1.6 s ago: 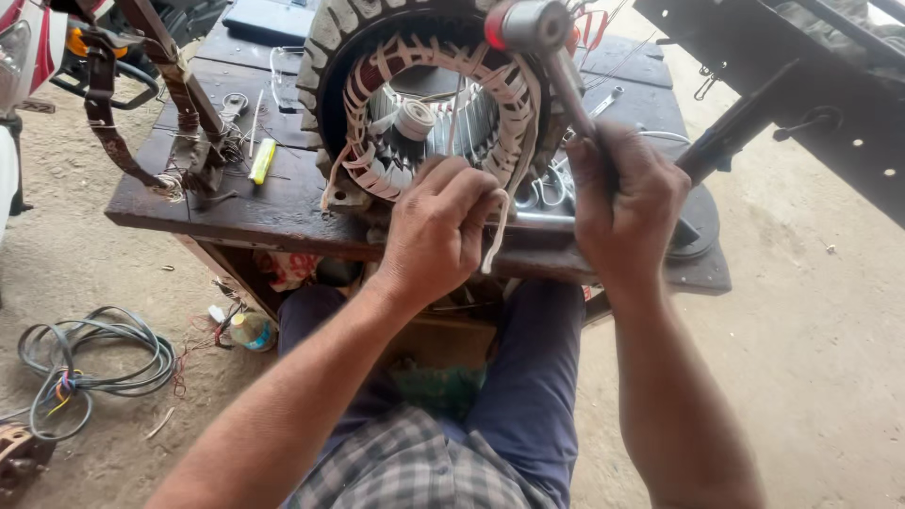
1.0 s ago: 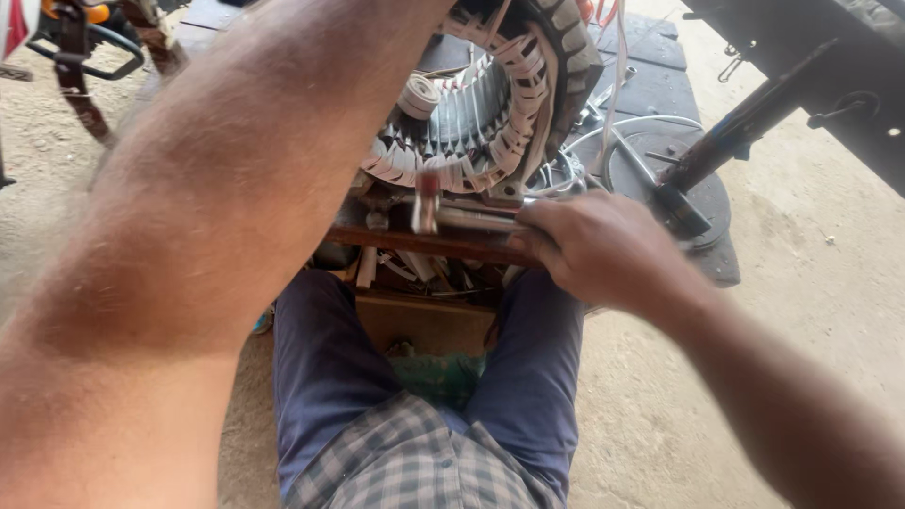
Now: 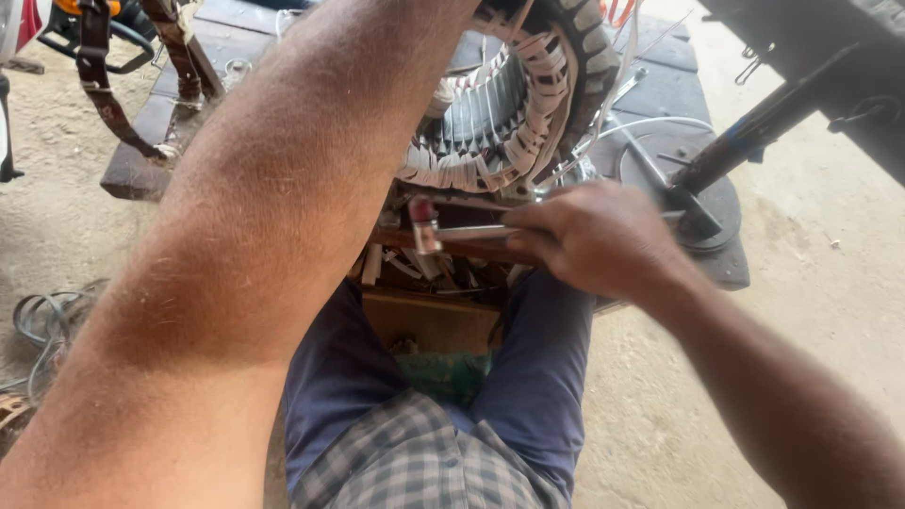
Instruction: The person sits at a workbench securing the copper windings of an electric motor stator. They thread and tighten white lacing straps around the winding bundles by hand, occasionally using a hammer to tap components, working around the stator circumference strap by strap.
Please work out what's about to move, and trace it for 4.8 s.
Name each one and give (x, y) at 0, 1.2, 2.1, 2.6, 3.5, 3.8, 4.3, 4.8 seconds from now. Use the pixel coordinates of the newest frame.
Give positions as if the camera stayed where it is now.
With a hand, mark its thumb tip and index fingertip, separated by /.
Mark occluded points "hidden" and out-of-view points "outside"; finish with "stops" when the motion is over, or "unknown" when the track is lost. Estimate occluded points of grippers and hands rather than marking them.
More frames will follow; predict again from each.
metal ratchet wrench with red-tipped socket: (516, 232) (665, 195) stops
white lacing strap: (523, 17) (511, 218) (496, 220) (526, 192) (553, 116) (540, 67) (518, 85) (571, 182)
left hand: (580, 17)/(557, 22) (525, 40)/(525, 22) (514, 50)/(510, 21) (528, 32)/(536, 41) (544, 67)/(545, 97) (536, 99)/(493, 161) (530, 155)/(505, 154) (548, 199)/(555, 160)
right hand: (514, 233)/(512, 218) (587, 213)/(591, 217) (451, 271)/(446, 261) (422, 279)/(419, 269) (521, 139)/(542, 92) (471, 132)/(463, 127) (421, 128)/(438, 116) (516, 274)/(520, 270)

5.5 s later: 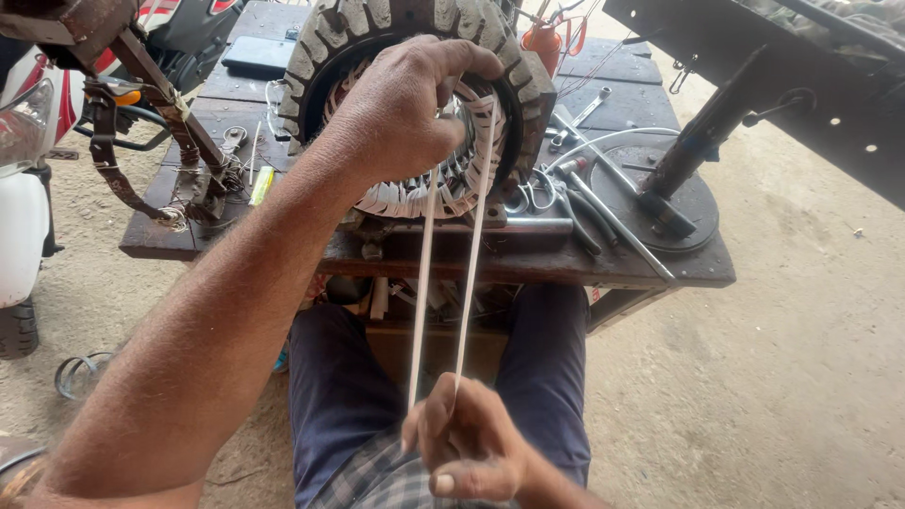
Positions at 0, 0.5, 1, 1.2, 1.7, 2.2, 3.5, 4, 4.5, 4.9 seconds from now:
metal ratchet wrench with red-tipped socket: (615, 219) (615, 219) (597, 201) (601, 170) (505, 137) (511, 99) (506, 67) (605, 164) (587, 181) (571, 176)
white lacing strap: (464, 325) (580, 272) (487, 241) (485, 246) (468, 250) (464, 243) (453, 188) (425, 182) (459, 179) (450, 128)
left hand: (441, 124)/(493, 64) (433, 233)/(434, 243) (473, 217)/(485, 212) (476, 223)/(490, 222) (456, 224)/(475, 225) (456, 219)/(470, 221) (462, 211)/(465, 209) (461, 248)/(468, 238) (486, 254)/(499, 234) (408, 115)/(415, 92)
right hand: (438, 470)/(434, 428) (679, 345)/(585, 337) (593, 205)/(609, 203) (597, 190)/(603, 182) (516, 153)/(518, 134) (520, 126)/(524, 116) (503, 75)/(537, 69) (593, 180)/(597, 189) (526, 132)/(534, 132) outside/(468, 36)

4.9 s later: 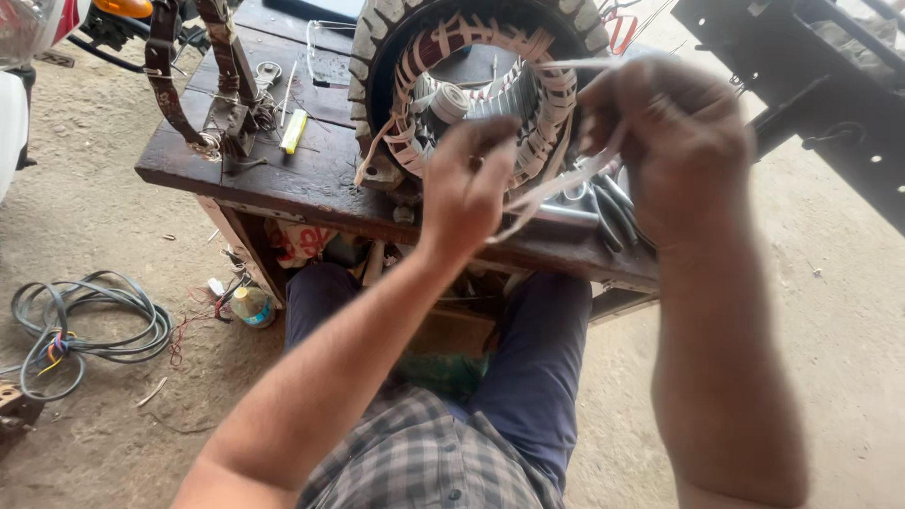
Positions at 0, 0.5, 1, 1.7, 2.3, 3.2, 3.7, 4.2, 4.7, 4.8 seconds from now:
metal ratchet wrench with red-tipped socket: (668, 228) (699, 230) stops
white lacing strap: (573, 177) (611, 184) (613, 208) (492, 213) (561, 144) (565, 156) (568, 155) (563, 153) stops
left hand: (507, 143)/(513, 122) (535, 76)/(543, 84) (526, 86)/(534, 89) (436, 231)/(448, 234) (512, 102)/(518, 102) (545, 127)/(550, 140) (569, 105)/(580, 86) (556, 118)/(549, 111) stops
right hand: (639, 71)/(606, 105) (693, 81)/(649, 114) (672, 138)/(637, 150) (550, 192)/(571, 171) (545, 204)/(574, 191) (552, 202)/(569, 195) (550, 200)/(569, 194) (548, 200)/(566, 194) (538, 204)/(554, 197) (539, 203)/(555, 196)

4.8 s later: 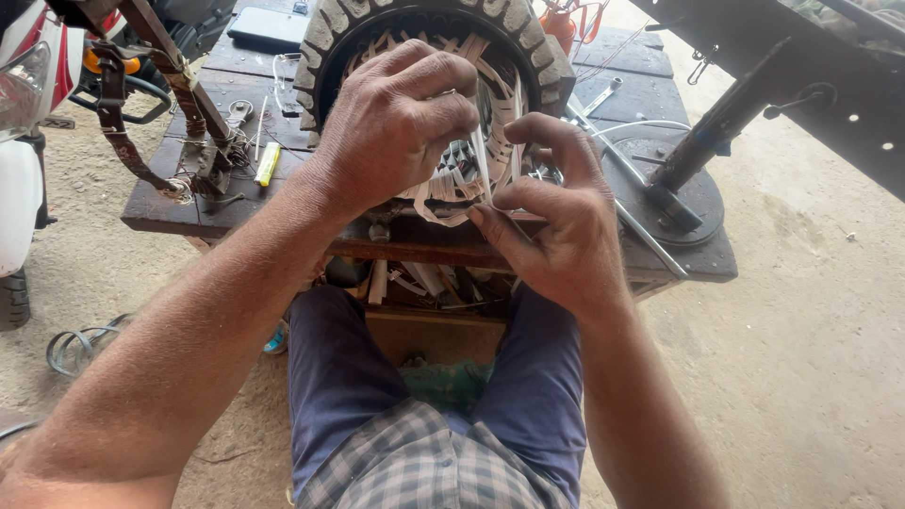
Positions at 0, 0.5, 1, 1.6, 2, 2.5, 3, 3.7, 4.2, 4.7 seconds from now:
metal ratchet wrench with red-tipped socket: (631, 225) (631, 225) (631, 225) (631, 225) (631, 225) (631, 225) (624, 207) (559, 100) (567, 108) (521, 117)
white lacing strap: (482, 163) (455, 160) (451, 144) (454, 247) (471, 296) (542, 298) (508, 194) (493, 230) (502, 234) (495, 232)
left hand: (475, 128)/(466, 122) (457, 102)/(447, 104) (441, 81)/(440, 57) (479, 110)/(484, 78) (483, 61)/outside (508, 218)/(514, 203) (516, 193)/(509, 199) (493, 207)/(491, 210) (499, 207)/(495, 209) (490, 203)/(488, 205)
right hand: (465, 218)/(482, 209) (454, 204)/(467, 180) (432, 214)/(455, 187) (401, 290)/(392, 282) (425, 362)/(418, 358) (568, 410)/(553, 396) (610, 212)/(630, 199) (581, 137)/(585, 140) (577, 142)/(575, 142) (541, 145)/(555, 123)

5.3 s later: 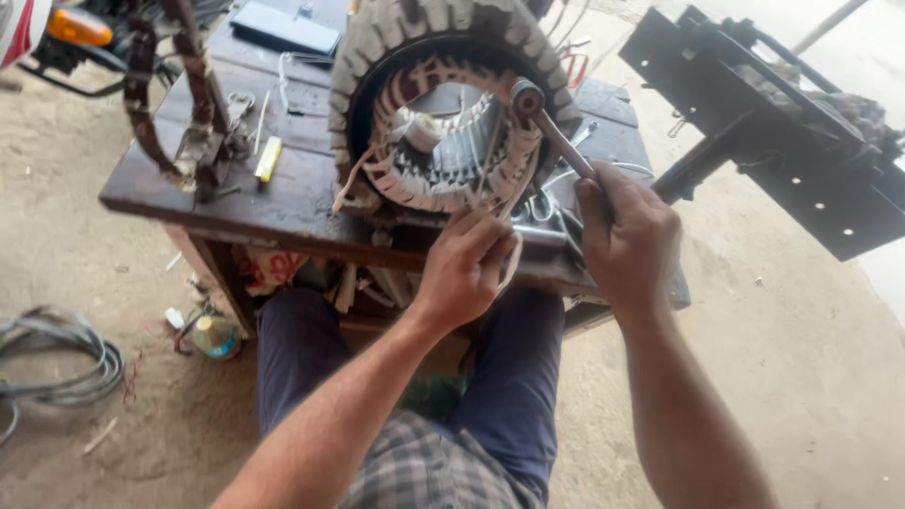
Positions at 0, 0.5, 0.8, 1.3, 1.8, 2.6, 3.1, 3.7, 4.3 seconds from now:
metal ratchet wrench with red-tipped socket: (575, 160) (508, 182) (510, 155) (559, 124) (613, 220) (621, 227) stops
white lacing strap: (513, 254) (511, 235) (508, 227) (524, 236) (517, 250) (552, 193) (567, 209) (573, 213) (485, 181)
left hand: (513, 237)/(509, 237) (514, 226)/(508, 221) (513, 222)/(508, 218) (525, 233)/(522, 231) (519, 242)/(521, 234) (509, 132)/(509, 108) (530, 108)/(544, 105) (540, 117)/(541, 120) (434, 228)/(440, 191)
right hand: (584, 181)/(589, 168) (530, 184)/(534, 156) (537, 151)/(538, 133) (567, 130)/(605, 140) (623, 237)/(627, 238) (624, 84)/(605, 88) (625, 112)/(607, 115) (650, 92)/(631, 102) (636, 124)/(621, 122)

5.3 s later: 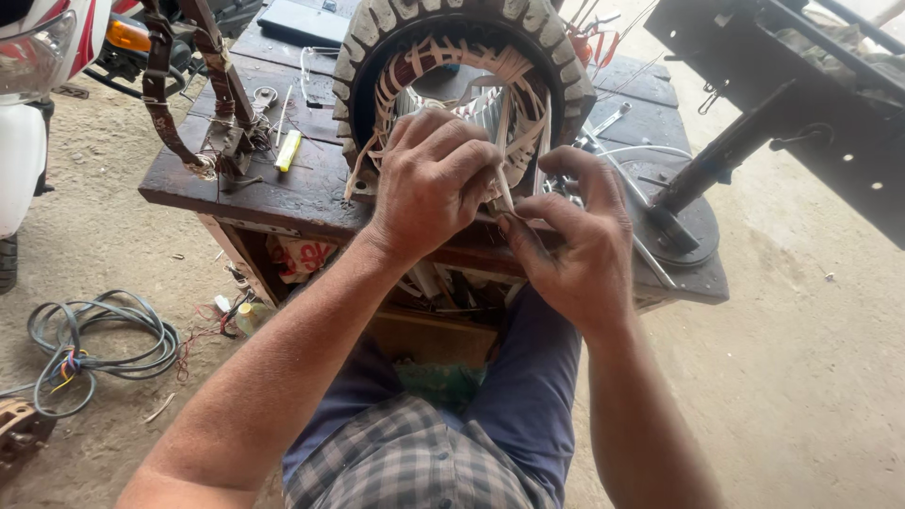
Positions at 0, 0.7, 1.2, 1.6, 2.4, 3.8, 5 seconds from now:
white lacing strap: (502, 187) (500, 179) (500, 179) (512, 176) (506, 155) (496, 119) (443, 260)
left hand: (503, 165)/(496, 158) (490, 170)/(490, 162) (496, 169)/(498, 163) (503, 175)/(511, 167) (482, 131)/(494, 114) (484, 102)/(496, 82) (537, 73)/(542, 27)
right hand: (499, 223)/(509, 209) (529, 183)/(531, 176) (517, 158)/(503, 153) (516, 148)/(509, 159) (525, 148)/(513, 153) (478, 99)/(459, 106) (416, 354)/(429, 372)

